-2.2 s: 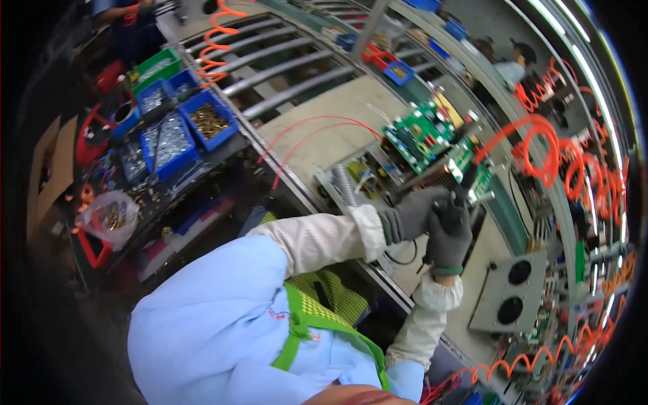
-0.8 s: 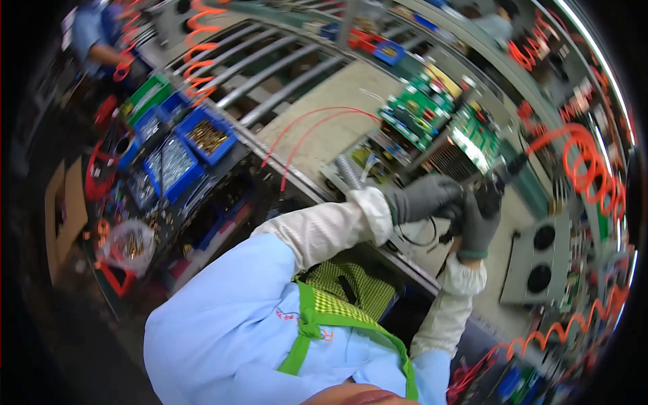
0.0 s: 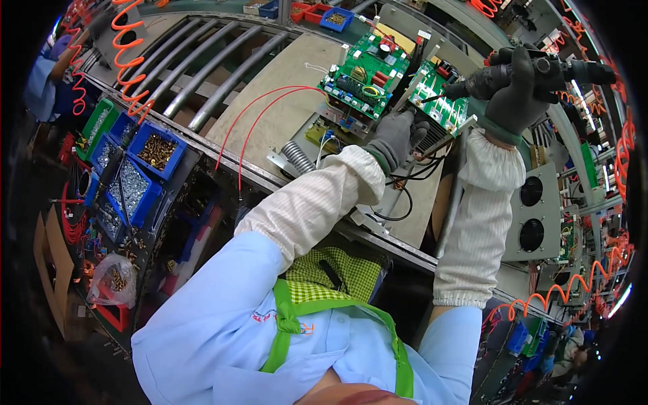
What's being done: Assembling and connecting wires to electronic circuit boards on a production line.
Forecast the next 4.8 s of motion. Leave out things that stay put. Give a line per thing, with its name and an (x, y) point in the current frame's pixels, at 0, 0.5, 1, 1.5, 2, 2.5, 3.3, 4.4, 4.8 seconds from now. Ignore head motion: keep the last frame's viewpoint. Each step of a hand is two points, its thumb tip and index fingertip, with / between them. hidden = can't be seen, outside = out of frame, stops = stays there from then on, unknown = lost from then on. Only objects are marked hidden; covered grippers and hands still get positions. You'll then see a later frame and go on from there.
black pneumatic screwdriver: (526, 79) (515, 74) (499, 39) (504, 43) (488, 30) (492, 34) (493, 33) (478, 307) hidden
left hand: (412, 112)/(417, 112) (414, 107)/(419, 106) (399, 92)/(415, 103) (404, 90)/(415, 98) (402, 95)/(414, 102) (403, 93)/(415, 100) (407, 94)/(417, 100) (352, 158)/(367, 166) (241, 181)/(251, 171)
right hand: (521, 56)/(516, 57) (506, 56)/(502, 50) (482, 23)/(477, 26) (487, 25)/(478, 33) (471, 13)/(466, 25) (479, 14)/(473, 21) (475, 17)/(469, 22) (469, 300)/(475, 295) (452, 315)/(466, 308)

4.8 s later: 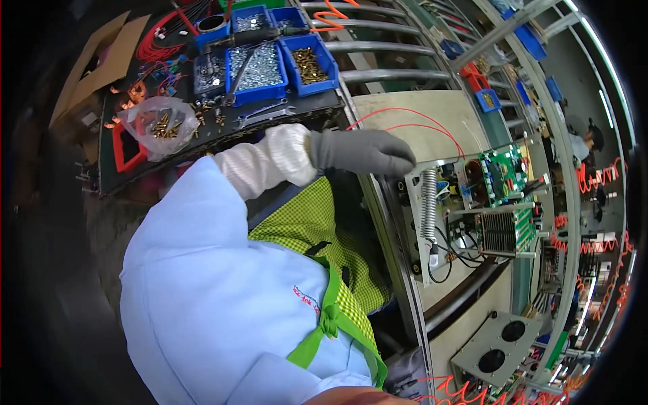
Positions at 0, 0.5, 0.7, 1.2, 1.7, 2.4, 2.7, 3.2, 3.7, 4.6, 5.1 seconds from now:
left hand: (406, 169)/(407, 167) (221, 62)/(224, 57) (223, 75)/(226, 69) (170, 89)/(171, 86) (159, 111)/(159, 111) (173, 90)/(173, 87) (170, 130)/(175, 125) (182, 138)/(189, 127) (166, 110)/(170, 112) (229, 88)/(228, 77) (228, 78)/(228, 73)
right hand: (393, 379)/(405, 381) (472, 327)/(487, 321) (382, 201)/(388, 184) (327, 88)/(329, 77) (300, 83)/(301, 72) (321, 79)/(316, 70) (320, 75)/(319, 73) (318, 77)/(320, 68) (309, 78)/(312, 70) (274, 75)/(271, 75) (258, 80)/(264, 70)

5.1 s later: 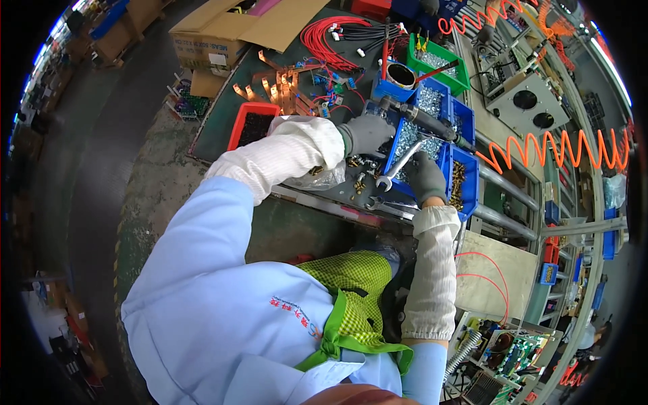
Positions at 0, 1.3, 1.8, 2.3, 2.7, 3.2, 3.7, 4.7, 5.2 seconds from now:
handful of silver nuts and washers: hidden hidden (414, 161) (460, 221) hidden hidden hidden hidden hidden
left hand: (385, 142)/(386, 135) (405, 128)/(411, 127) (423, 151)/(426, 149) (463, 201)/(472, 215) (443, 188)/(457, 188) (426, 142)/(428, 157) (437, 199)/(445, 203) outside outside
right hand: (409, 164)/(418, 156) (423, 162)/(429, 163) (440, 158)/(444, 160) (497, 249)/(495, 239) (413, 279)/(418, 267) (390, 281)/(386, 268) (398, 296)/(393, 286) outside outside

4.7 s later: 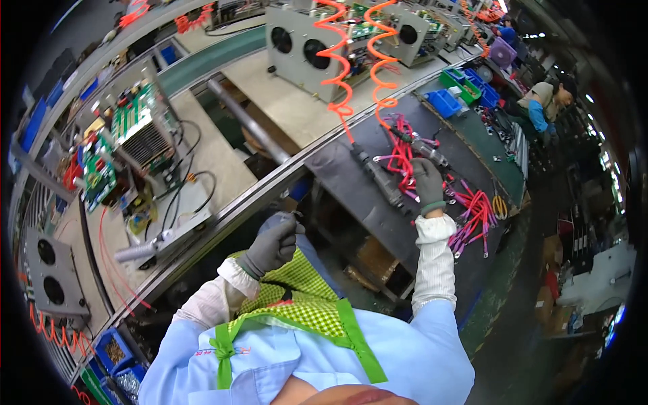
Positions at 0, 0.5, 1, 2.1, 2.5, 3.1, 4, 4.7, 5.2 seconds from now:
short red cable with ring lugs: hidden hidden hidden (442, 196) (448, 143) (234, 181) (158, 216) (162, 215) (160, 204)
left hand: (293, 219)/(301, 229) (360, 188)/(366, 182) (374, 165)/(376, 165) (388, 143)/(385, 140) (390, 150)/(389, 152) (216, 177)/(227, 185) (149, 211)/(154, 219) (151, 209)/(156, 215) (149, 203)/(156, 207)
right hand: (417, 161)/(415, 157) (398, 163)/(403, 160) (424, 161)/(425, 160) (447, 177)/(453, 182) (441, 153)/(444, 154) (242, 184)/(241, 174) (136, 183)/(137, 181) (143, 187)/(135, 187) (145, 188)/(134, 186)

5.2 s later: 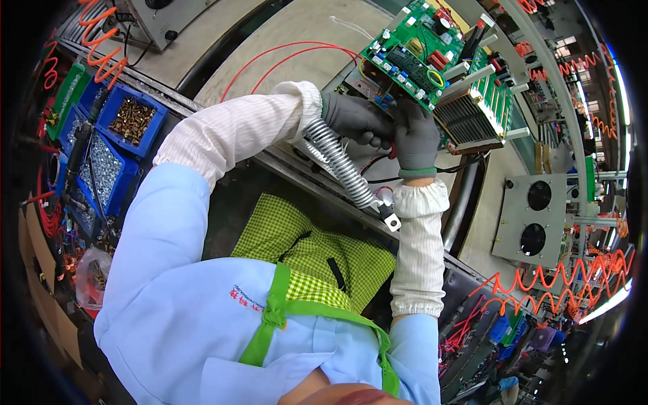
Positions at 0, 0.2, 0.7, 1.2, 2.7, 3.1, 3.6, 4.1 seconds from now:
left hand: (391, 136)/(387, 146) (394, 139)/(389, 150) (399, 142)/(395, 150) (405, 144)/(406, 148) (375, 128)/(378, 133) (365, 127)/(381, 129) (376, 136)/(379, 129) (374, 130)/(388, 127)
right hand: (402, 118)/(400, 101) (402, 118)/(403, 104) (406, 124)/(411, 117) (406, 144)/(413, 123) (406, 139)/(403, 113) (402, 135)/(399, 110) stops

